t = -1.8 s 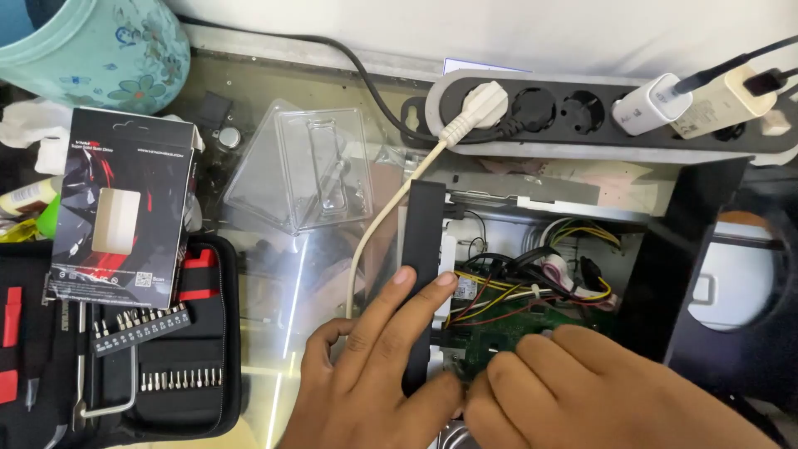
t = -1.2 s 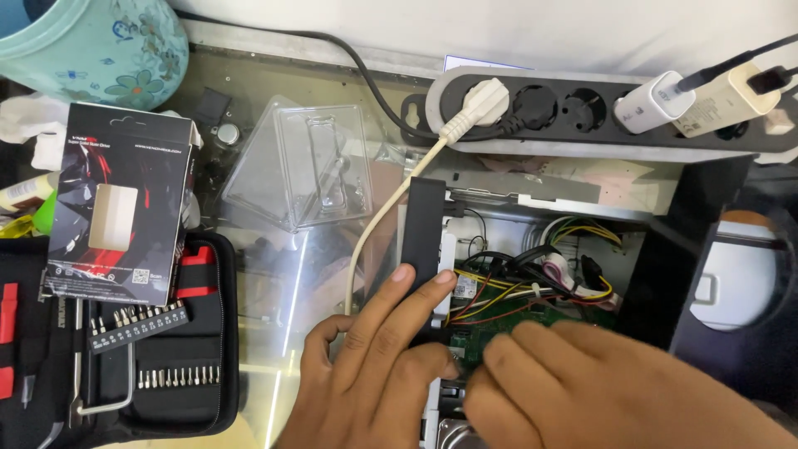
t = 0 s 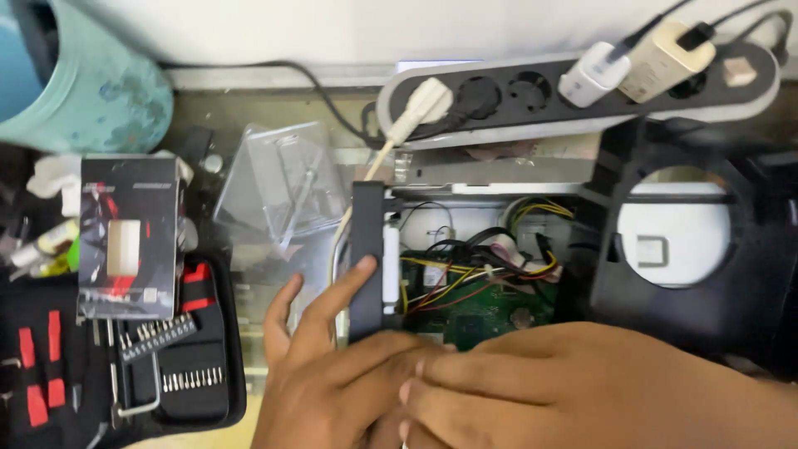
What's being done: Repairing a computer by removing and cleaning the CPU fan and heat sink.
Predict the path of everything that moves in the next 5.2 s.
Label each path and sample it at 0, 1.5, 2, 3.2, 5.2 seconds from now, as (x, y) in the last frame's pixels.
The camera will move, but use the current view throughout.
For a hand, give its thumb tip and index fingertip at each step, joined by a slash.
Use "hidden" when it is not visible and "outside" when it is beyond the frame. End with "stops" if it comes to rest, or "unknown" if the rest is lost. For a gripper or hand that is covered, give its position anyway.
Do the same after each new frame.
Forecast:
left hand: (414, 388)/(431, 375) (455, 421)/(435, 316) (463, 399)/(416, 392) (401, 430)/(421, 348) outside/(459, 375)
right hand: (460, 443)/(414, 415) (461, 419)/(462, 396) (462, 410)/(450, 400) (444, 379)/(442, 340) unknown

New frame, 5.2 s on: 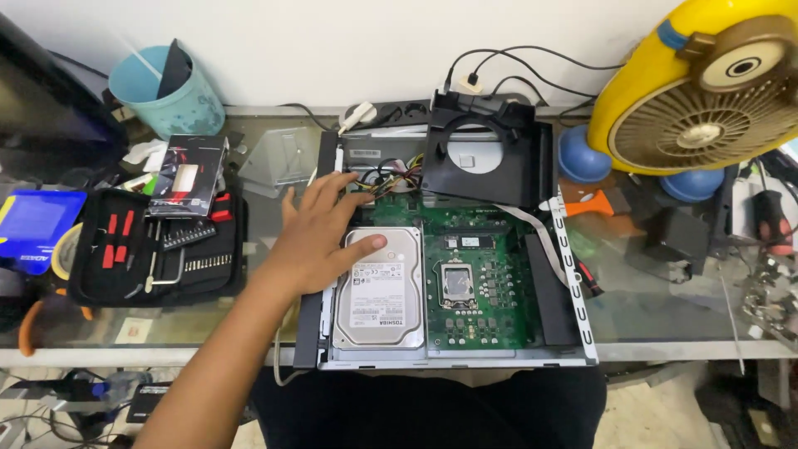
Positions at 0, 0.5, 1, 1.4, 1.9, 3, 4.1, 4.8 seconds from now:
left hand: (391, 236)/(372, 201) (378, 234)/(374, 201) (382, 234)/(380, 208) (386, 237)/(379, 206) (389, 237)/(380, 206) (390, 252)/(374, 240) (393, 262)/(396, 226) (407, 253)/(404, 225)

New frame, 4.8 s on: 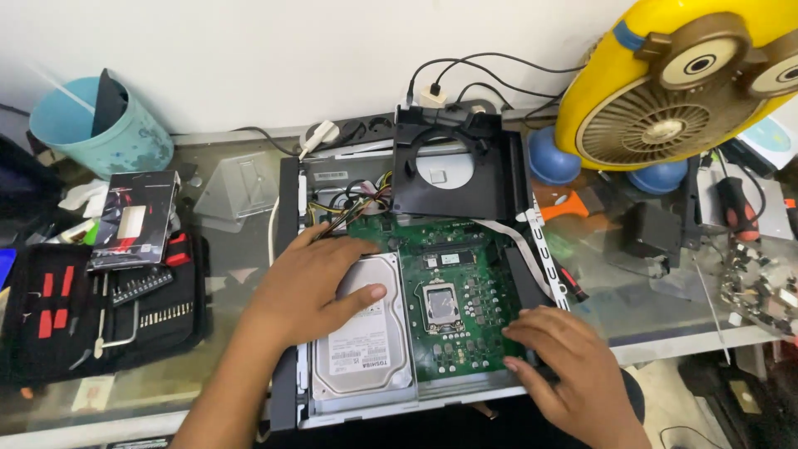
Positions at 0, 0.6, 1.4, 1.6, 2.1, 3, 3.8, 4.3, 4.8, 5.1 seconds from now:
black plastic fan shroud: (455, 172) (455, 172) (455, 172) (455, 172) (455, 172) (448, 177) (455, 173) (456, 169) (470, 171) (480, 180)
left hand: (383, 288)/(377, 253) (380, 284)/(376, 240) (374, 302)/(373, 252) (366, 293)/(371, 242) (404, 101)/(387, 90) (411, 139)/(399, 108) (400, 121)/(398, 110) (397, 119)/(404, 100) (402, 126)/(412, 100) (408, 137)/(418, 107)
right hand: (506, 361)/(505, 336) (499, 369)/(500, 337) (536, 366)/(522, 334) (516, 350)/(505, 324) (499, 357)/(490, 340) (535, 359)/(494, 338) (506, 361)/(493, 342) (656, 152)/(633, 143) (630, 145)/(653, 84) (604, 157)/(621, 80)

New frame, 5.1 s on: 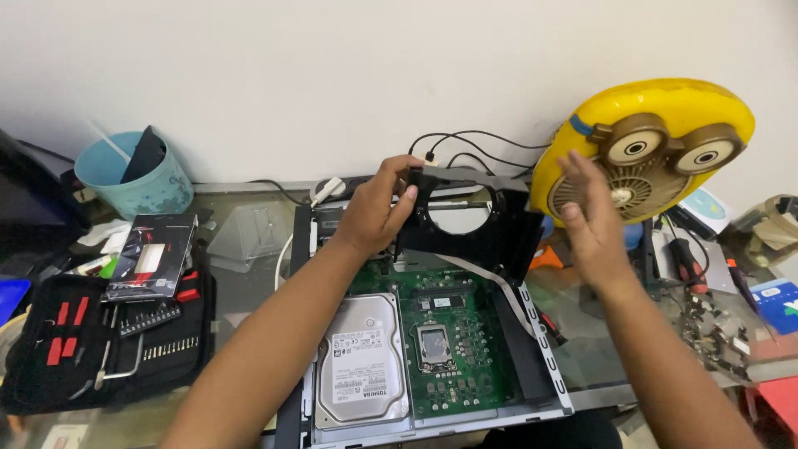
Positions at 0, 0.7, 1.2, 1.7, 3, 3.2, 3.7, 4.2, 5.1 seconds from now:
black plastic fan shroud: (466, 224) (470, 220) (478, 256) (486, 245) (483, 235) (483, 237) (456, 291) (435, 323) (422, 333)
left hand: (408, 186)/(416, 163) (429, 210)/(424, 197) (396, 185)/(398, 170) (424, 199)/(430, 187) (440, 220)/(445, 186) (445, 225)/(444, 191) (430, 326)/(422, 218) (420, 408)/(365, 257) (463, 406)/(342, 330)
right hand: (563, 205)/(572, 150) (502, 214)/(500, 203) (539, 244)/(509, 234) (536, 258)/(517, 239) (505, 274)/(514, 231) (500, 290)/(514, 241) (493, 333)/(503, 299) (504, 318)/(491, 306) (530, 383)/(505, 292)

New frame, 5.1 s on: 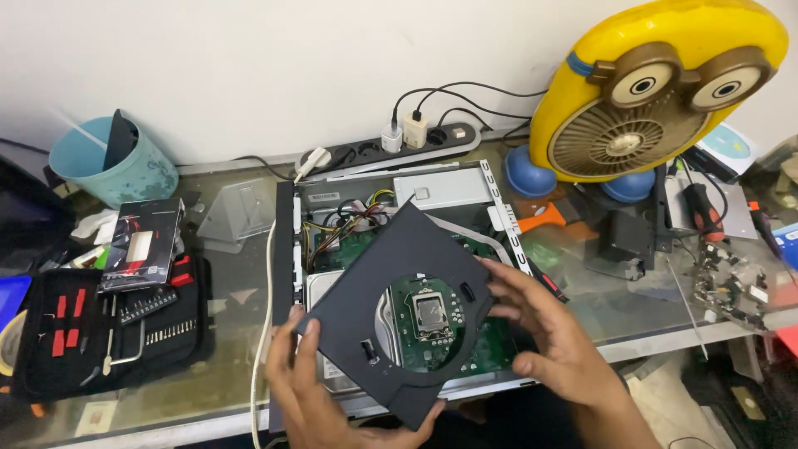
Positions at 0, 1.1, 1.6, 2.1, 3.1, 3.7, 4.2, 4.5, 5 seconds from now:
black plastic fan shroud: (401, 314) (462, 291) (459, 301) (472, 307) (460, 312) (459, 314) (455, 314) (456, 311) (489, 289)
gray ribbon cable: (486, 241) (486, 241) (486, 241) (440, 229) (483, 244) stops
left hand: (441, 389)/(309, 320) (435, 365)/(392, 285) (409, 354)/(389, 291) (455, 250)/(450, 220) (442, 242)/(427, 261) (441, 245)/(421, 264) (437, 248)/(428, 255) (435, 246)/(429, 254) (403, 185)/(435, 212)
right hand: (514, 361)/(493, 264) (503, 364)/(516, 219) (507, 374)/(503, 236) (522, 376)/(503, 246) (503, 382)/(476, 253) (503, 382)/(466, 261) (488, 378)/(456, 264) (490, 382)/(452, 264) (537, 363)/(510, 233)

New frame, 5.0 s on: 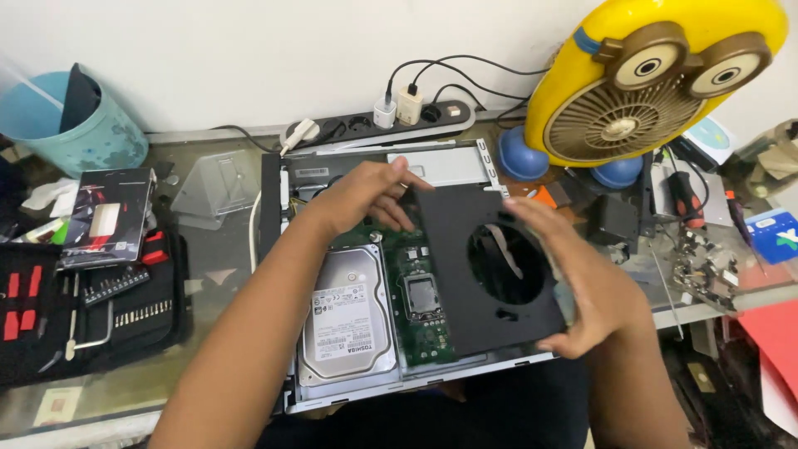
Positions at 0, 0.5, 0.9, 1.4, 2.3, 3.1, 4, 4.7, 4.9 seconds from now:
black plastic fan shroud: (493, 269) (670, 278) (659, 253) (606, 270) (576, 279) (576, 272) stops
orange-handled brush: (544, 197) (544, 197) (544, 197) (544, 197) (544, 197) (538, 204) (656, 234) (648, 234) (654, 223)
left hand: (405, 158)/(433, 190) (400, 157)/(419, 176) (400, 157)/(418, 181) (398, 151)/(413, 176) (385, 151)/(402, 170) (403, 157)/(404, 179) (415, 181)/(412, 182) (411, 175)/(408, 142) (407, 172)/(404, 143)
right hand: (539, 344)/(518, 212) (669, 354)/(726, 249) (641, 320)/(719, 231) (596, 338)/(661, 242) (601, 345)/(609, 242) (538, 212)/(524, 195) (650, 234)/(646, 225) (630, 236)/(631, 225) (633, 222)/(643, 208)

